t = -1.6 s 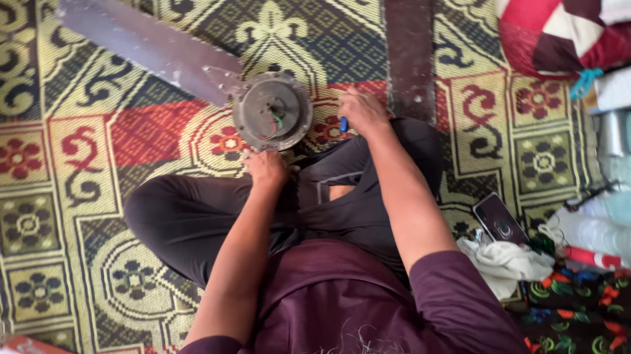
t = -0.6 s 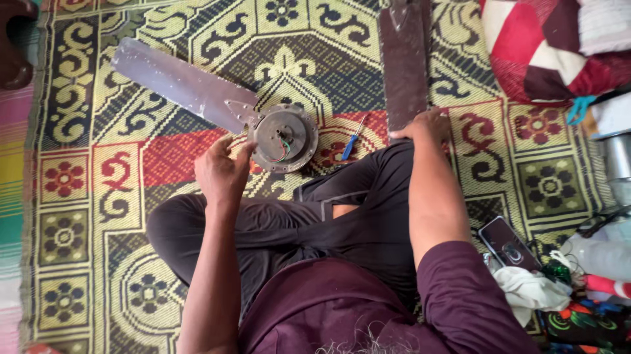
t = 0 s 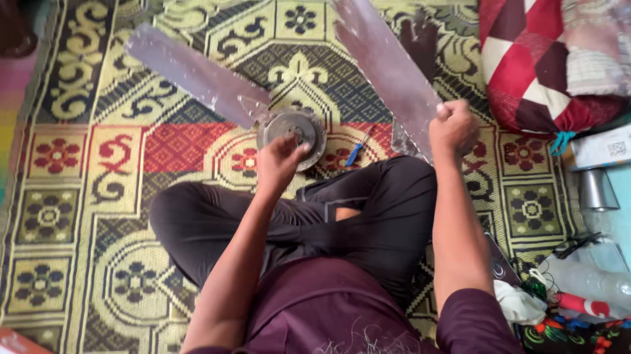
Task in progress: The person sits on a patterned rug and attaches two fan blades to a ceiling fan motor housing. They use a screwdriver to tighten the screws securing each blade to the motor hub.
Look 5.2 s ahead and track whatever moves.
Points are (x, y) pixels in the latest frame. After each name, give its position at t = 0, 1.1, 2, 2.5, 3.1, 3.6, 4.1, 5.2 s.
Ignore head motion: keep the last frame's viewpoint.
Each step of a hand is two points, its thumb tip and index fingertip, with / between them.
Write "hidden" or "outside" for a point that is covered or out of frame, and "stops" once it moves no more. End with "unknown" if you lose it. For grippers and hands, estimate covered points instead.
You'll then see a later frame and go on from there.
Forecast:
round fan motor with one attached blade: (291, 130) (291, 130) (291, 130) (291, 130) (289, 134) (286, 138) stops
brown fan blade: (394, 74) (325, 118) (428, 110) (450, 105) (460, 96) (435, 97) (432, 108) (406, 141)
left hand: (275, 119)/(264, 115) (265, 105)/(245, 100) (251, 139)/(246, 134) (246, 94)/(231, 86) (266, 102)/(253, 98) (265, 117)/(261, 113) (284, 122)/(266, 119) (305, 103)/(299, 98)
right hand: (422, 101)/(444, 86) (332, 149)/(344, 138) (356, 134)/(378, 114) (364, 123)/(382, 104) (378, 116)/(396, 97) (384, 114)/(400, 100) (385, 113)/(391, 105) (380, 132)/(389, 122)

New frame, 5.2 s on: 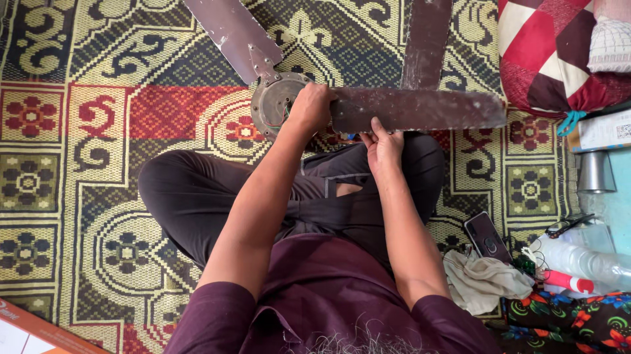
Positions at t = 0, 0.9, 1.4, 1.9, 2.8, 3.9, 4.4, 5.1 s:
brown fan blade: (414, 109) (456, 91) (484, 83) (477, 82) (476, 89) (468, 86) (468, 89) (472, 89)
left hand: (307, 61)/(302, 53) (306, 61)/(305, 59) (283, 101)/(297, 100) (310, 98)/(307, 97) (334, 95)/(328, 88) (320, 87)/(330, 90) (324, 90)/(332, 93) (338, 95)/(341, 91)
right hand: (385, 98)/(397, 87) (392, 95)/(404, 91) (396, 87)/(418, 76) (408, 83)/(425, 80) (421, 91)/(433, 92) (396, 93)/(423, 94) (404, 92)/(426, 87) (404, 91)/(422, 86)

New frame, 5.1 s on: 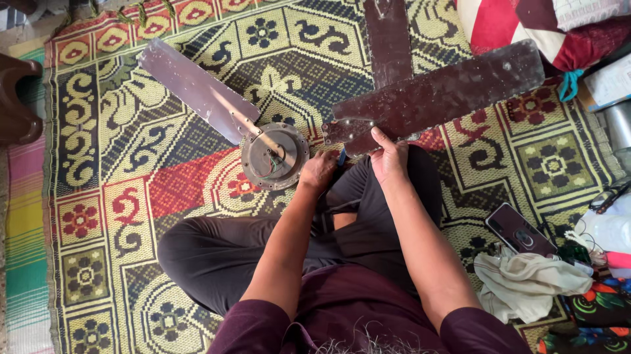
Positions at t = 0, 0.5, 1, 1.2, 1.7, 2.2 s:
brown fan blade: (434, 96) (439, 94) (398, 99) (392, 109) (384, 120) (384, 121)
left hand: (321, 133)/(315, 132) (268, 137)/(246, 139) (258, 150)/(231, 149) (256, 154)/(230, 153) (273, 164)/(244, 161) (276, 161)/(249, 159)
right hand: (383, 112)/(392, 104) (374, 104)/(385, 95) (350, 112)/(359, 100) (349, 114)/(359, 102) (340, 123)/(347, 115) (311, 159)/(321, 140)

